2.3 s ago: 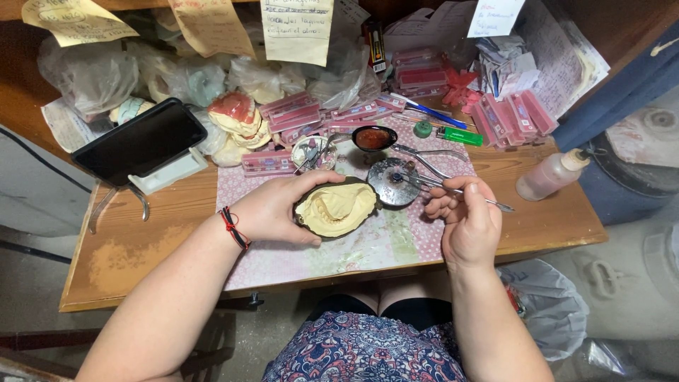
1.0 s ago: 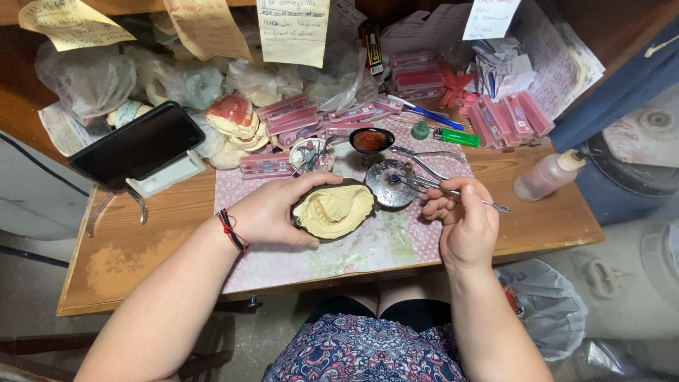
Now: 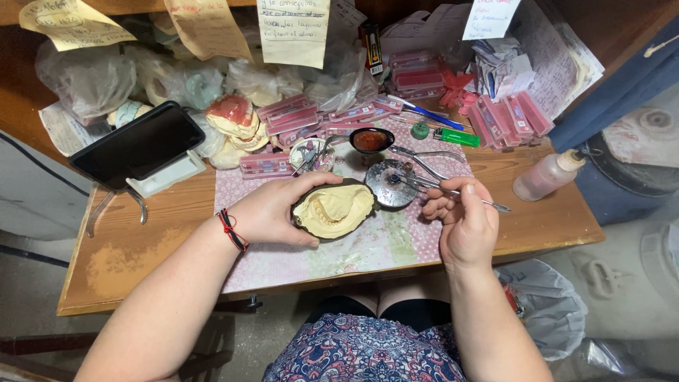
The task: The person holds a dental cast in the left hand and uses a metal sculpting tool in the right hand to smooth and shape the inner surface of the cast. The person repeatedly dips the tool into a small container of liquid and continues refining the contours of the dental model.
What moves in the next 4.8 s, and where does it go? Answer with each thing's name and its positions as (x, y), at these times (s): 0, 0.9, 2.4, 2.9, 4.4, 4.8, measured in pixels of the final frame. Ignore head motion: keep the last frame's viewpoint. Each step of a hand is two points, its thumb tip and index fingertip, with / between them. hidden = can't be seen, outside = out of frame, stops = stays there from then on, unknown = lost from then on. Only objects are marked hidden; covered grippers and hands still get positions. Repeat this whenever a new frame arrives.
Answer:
thin metal sculpting tool: (455, 192) (407, 244) (388, 252) (363, 229) (375, 221) (380, 228)
right hand: (469, 186)/(447, 185) (428, 238)/(404, 244) (387, 250)/(377, 256) (350, 219)/(356, 236) (368, 215)/(355, 226) (368, 215)/(361, 233)

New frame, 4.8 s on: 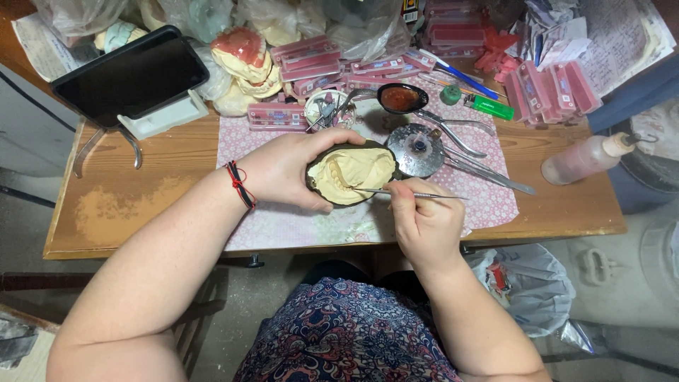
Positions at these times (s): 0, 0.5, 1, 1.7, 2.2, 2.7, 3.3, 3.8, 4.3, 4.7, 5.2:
thin metal sculpting tool: (407, 194) (410, 221) (424, 223) (486, 168) stops
left hand: (329, 211)/(362, 137) (329, 213)/(362, 140) (328, 213)/(363, 142) (323, 205)/(352, 139) (320, 216)/(351, 131) (318, 223)/(356, 135) (324, 221)/(362, 137) (328, 221)/(366, 132) (331, 212)/(365, 131) stops
right hand: (396, 179)/(385, 198) (405, 218)/(379, 209) (422, 222)/(395, 215) (497, 158)/(474, 155) (505, 162)/(480, 154) stops

